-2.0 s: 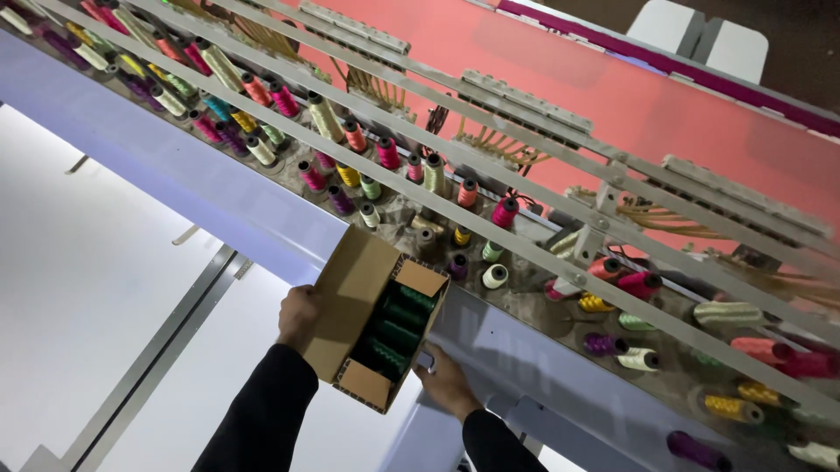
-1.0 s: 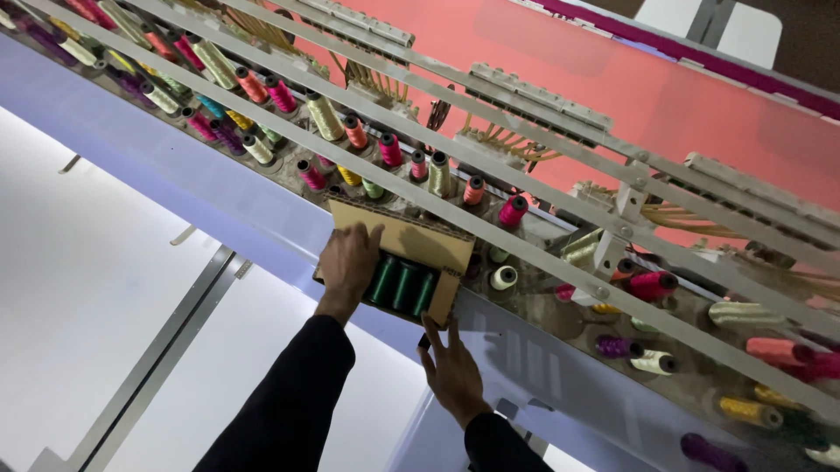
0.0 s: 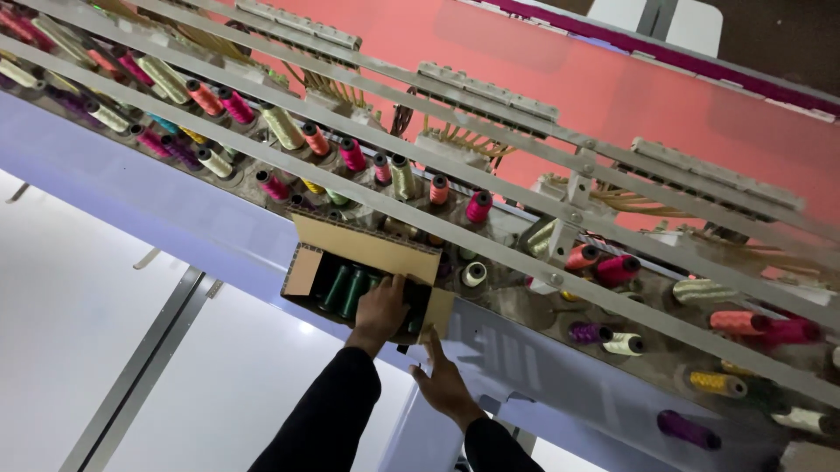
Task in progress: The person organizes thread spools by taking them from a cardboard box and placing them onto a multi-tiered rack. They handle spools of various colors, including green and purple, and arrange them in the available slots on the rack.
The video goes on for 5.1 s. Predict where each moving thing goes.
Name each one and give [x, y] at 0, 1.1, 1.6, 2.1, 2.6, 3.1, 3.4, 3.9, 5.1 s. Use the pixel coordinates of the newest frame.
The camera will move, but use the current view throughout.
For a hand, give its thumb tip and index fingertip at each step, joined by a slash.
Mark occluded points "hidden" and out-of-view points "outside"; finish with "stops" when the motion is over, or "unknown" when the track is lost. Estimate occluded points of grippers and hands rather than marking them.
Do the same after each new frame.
dark green thread spool: hidden [490, 373] [515, 421] [486, 342] [462, 386] [513, 366] [588, 330] stops
purple thread spool: [588, 333] [588, 333] [588, 333] [588, 333] [593, 324] [649, 406] outside outside [724, 367]
left hand: [409, 309]/[401, 283] [462, 364]/[469, 408] [499, 402]/[481, 400] [493, 338]/[483, 343] [473, 392]/[462, 383] [521, 383]/[513, 352] [594, 346]/[587, 319] [579, 375]/[586, 386] [622, 378]/[608, 374]
right hand: [412, 367]/[435, 325] [507, 376]/[478, 360] [511, 434]/[500, 419] [516, 448]/[513, 458] [595, 350]/[582, 336] [716, 433]/[724, 407] [723, 471]/[684, 443] outside/[605, 468] [778, 433]/[825, 383]

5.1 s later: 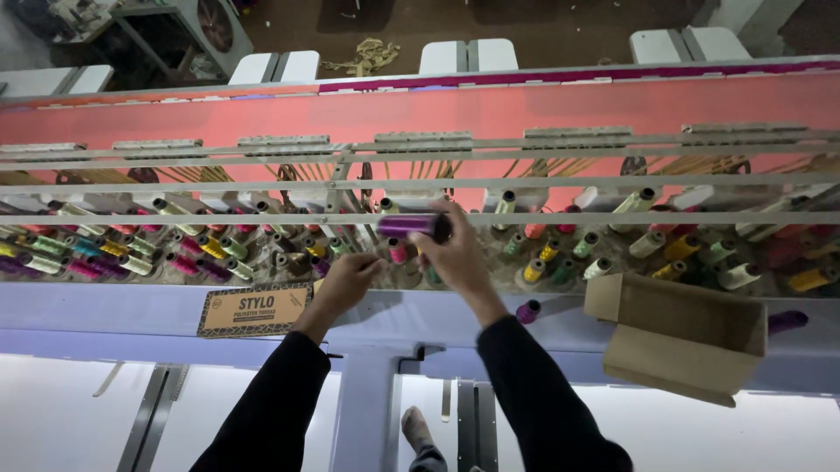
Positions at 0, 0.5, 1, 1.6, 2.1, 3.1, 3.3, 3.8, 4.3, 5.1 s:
purple thread spool: [412, 227] [390, 255] [490, 334] [579, 397] [584, 452] outside outside outside outside outside
left hand: [384, 264]/[385, 268] [395, 260]/[401, 255] [376, 261]/[381, 264] [332, 255]/[336, 257] [342, 319]/[342, 330] [434, 252]/[438, 256] [424, 243]/[428, 247] [400, 237]/[407, 242] [396, 232]/[399, 241] [436, 287]/[428, 268]
right hand: [413, 238]/[429, 206] [412, 271]/[402, 248] [496, 304]/[482, 307] [545, 362]/[536, 347] [537, 414]/[536, 410] outside outside outside outside outside

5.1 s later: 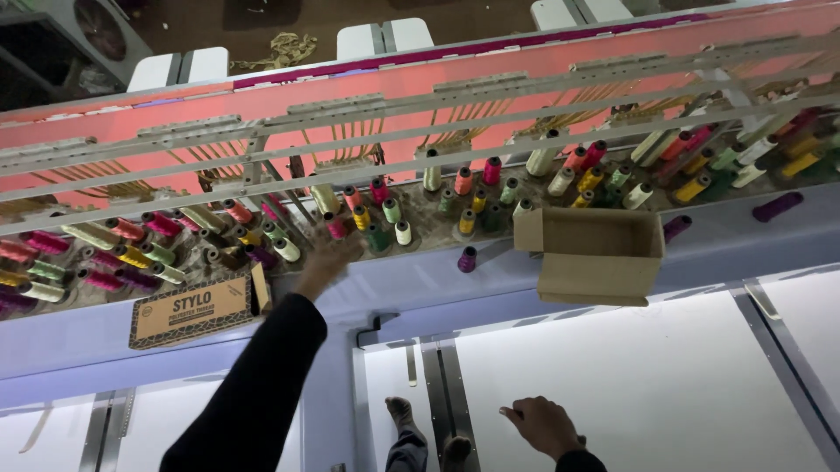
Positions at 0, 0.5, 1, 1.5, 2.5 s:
purple thread spool: [520, 414] [483, 375] [522, 382] [504, 363] [472, 356]
left hand: [366, 242]/[357, 228] [479, 348]/[474, 364] [459, 346]/[431, 366] [427, 356]/[423, 362] [373, 391]/[374, 392]
right hand: [502, 408]/[528, 425] [463, 382]/[488, 389] [451, 368]/[467, 376] [428, 368]/[454, 376] [444, 333]/[447, 335]

